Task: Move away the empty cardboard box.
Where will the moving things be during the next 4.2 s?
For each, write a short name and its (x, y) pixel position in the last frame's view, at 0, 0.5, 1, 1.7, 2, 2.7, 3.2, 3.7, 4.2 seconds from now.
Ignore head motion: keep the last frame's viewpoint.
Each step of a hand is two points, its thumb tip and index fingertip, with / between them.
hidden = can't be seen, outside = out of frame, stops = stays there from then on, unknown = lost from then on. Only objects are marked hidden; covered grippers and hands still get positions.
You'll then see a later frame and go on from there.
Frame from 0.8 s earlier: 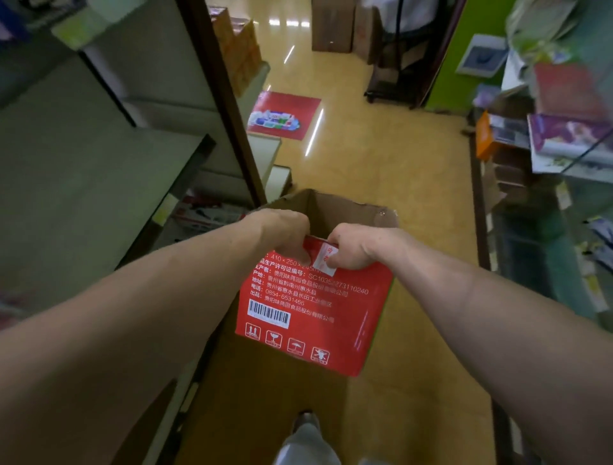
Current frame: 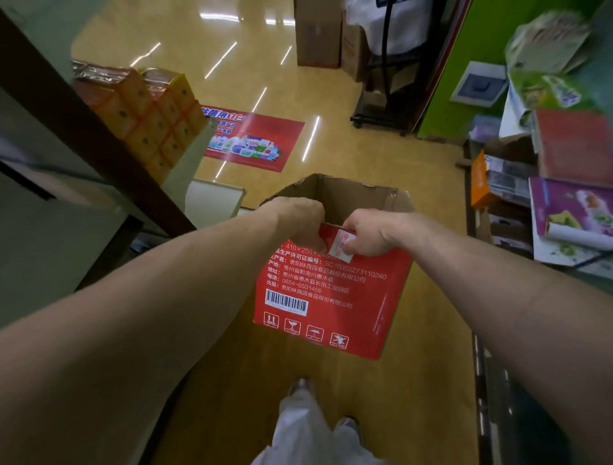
red empty cardboard box: (331, 265) (324, 173) (333, 121) (341, 68) (312, 54) (236, 50) (232, 58) (208, 104) (209, 136)
left hand: (325, 242)/(316, 236) (319, 157)/(312, 153) (329, 106)/(322, 103) (334, 59)/(329, 55) (305, 45)/(299, 46) (229, 44)/(222, 50) (231, 63)/(226, 67) (216, 114)/(214, 113) (229, 149)/(229, 148)
right hand: (340, 245)/(339, 245) (331, 156)/(329, 160) (341, 102)/(339, 108) (345, 53)/(342, 61) (314, 40)/(312, 48) (236, 40)/(235, 46) (231, 53)/(232, 53) (220, 105)/(220, 110) (232, 141)/(233, 145)

